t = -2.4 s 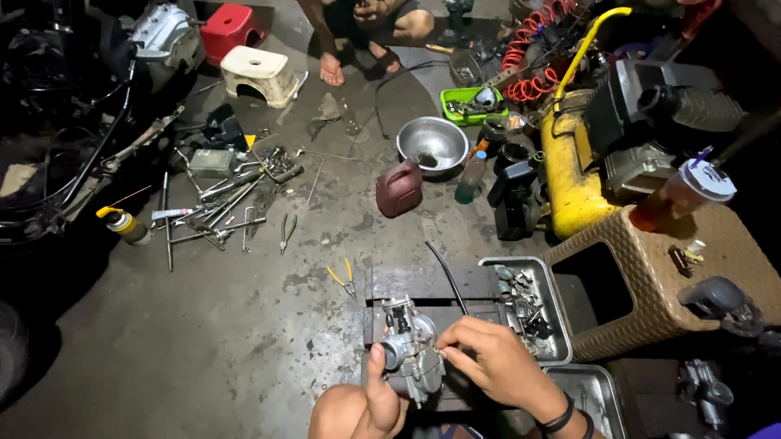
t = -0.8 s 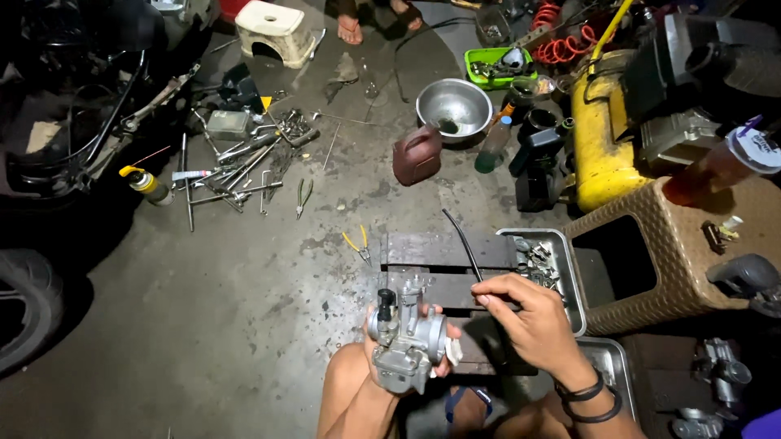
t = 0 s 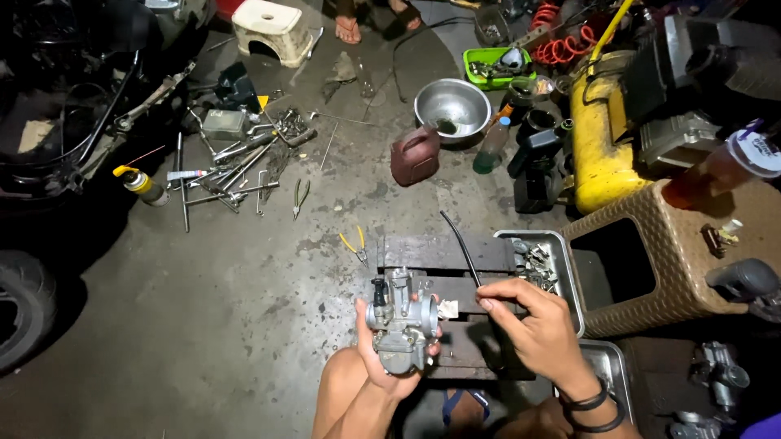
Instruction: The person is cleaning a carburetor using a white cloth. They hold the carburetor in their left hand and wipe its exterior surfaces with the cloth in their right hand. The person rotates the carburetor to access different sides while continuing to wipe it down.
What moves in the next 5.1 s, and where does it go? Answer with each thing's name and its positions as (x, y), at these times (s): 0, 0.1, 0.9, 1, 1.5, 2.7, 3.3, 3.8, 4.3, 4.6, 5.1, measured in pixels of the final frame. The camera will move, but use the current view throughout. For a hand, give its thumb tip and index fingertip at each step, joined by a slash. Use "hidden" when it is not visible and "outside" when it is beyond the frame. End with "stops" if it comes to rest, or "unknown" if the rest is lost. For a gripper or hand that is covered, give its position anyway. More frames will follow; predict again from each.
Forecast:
small white cloth scrap: (448, 310) (448, 305) (427, 285) (429, 289) (434, 296) (438, 296) (436, 300) (438, 304) (444, 302) (443, 299) (440, 294)
thin metal pin: hidden hidden (435, 328) (431, 333) (427, 335) (430, 341) (431, 347) (425, 354) (429, 350) (431, 355) (430, 347)
left hand: (358, 301)/(417, 298) (359, 302)/(416, 296) (357, 321)/(393, 298) (354, 325)/(385, 303) (347, 309)/(403, 295) (353, 309)/(397, 291) (350, 313)/(405, 299) (350, 312)/(407, 299) (357, 306)/(409, 298) (358, 304)/(412, 295) (357, 302)/(411, 290)
right hand: (486, 303)/(480, 293) (484, 314)/(478, 302) (441, 336)/(444, 335) (437, 338)/(441, 339) (433, 335)/(441, 339) (439, 340)/(441, 344) (444, 347)/(445, 353) (436, 351)/(436, 357) (438, 352)/(440, 353) (440, 354)/(443, 353) (443, 348)/(445, 349)

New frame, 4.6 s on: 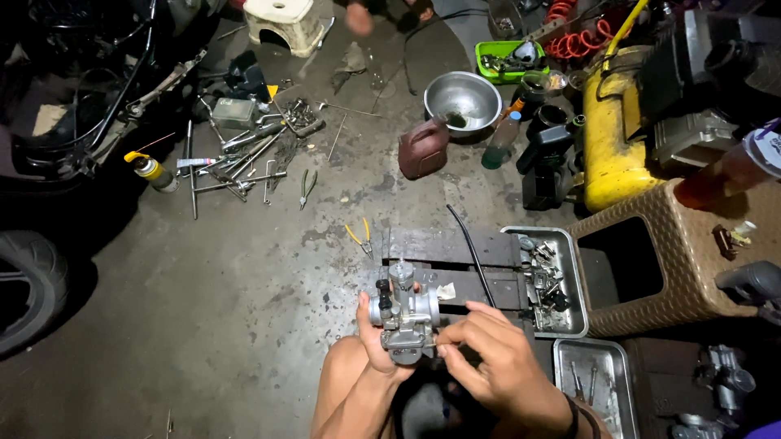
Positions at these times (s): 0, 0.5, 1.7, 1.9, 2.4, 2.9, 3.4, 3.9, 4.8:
silver metal carburetor: (404, 315) (405, 309) (419, 310) (422, 311) (418, 309) (419, 301) (425, 302) (424, 304) (417, 300)
thin metal pin: (432, 345) (432, 338) (432, 339) (425, 347) (434, 335) (423, 333) hidden hidden (412, 329)
left hand: (361, 293)/(416, 287) (361, 291)/(414, 281) (379, 306)/(414, 288) (385, 309)/(416, 291) (382, 306)/(414, 288) (390, 297)/(407, 280) (398, 298)/(414, 282) (396, 301)/(411, 282) (379, 282)/(404, 283)
right hand: (442, 344)/(444, 343) (444, 339)/(447, 340) (447, 338)/(446, 343) (439, 343)/(441, 349) (443, 337)/(447, 342) (433, 335)/(438, 339) (433, 337)/(435, 341) (433, 339)/(436, 342) (426, 334)/(422, 327)

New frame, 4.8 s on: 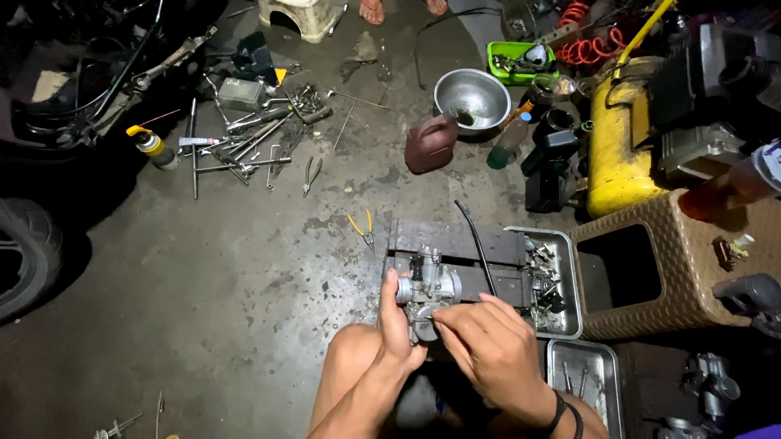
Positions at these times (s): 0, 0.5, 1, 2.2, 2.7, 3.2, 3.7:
thin metal pin: (427, 318) (432, 320) (444, 323) hidden (449, 311) (450, 304) (437, 308)
left hand: (390, 272)/(414, 274) (402, 281)/(423, 274) (407, 276)/(427, 274) (437, 285)/(431, 273) (427, 283)/(437, 282) (403, 274)/(440, 274) (403, 271)/(441, 267)
right hand: (441, 324)/(437, 317) (441, 321)/(442, 320) (456, 322)/(455, 322) (465, 296)/(465, 296) (462, 315)/(455, 308) (465, 311)/(459, 305) (446, 314)/(445, 308)

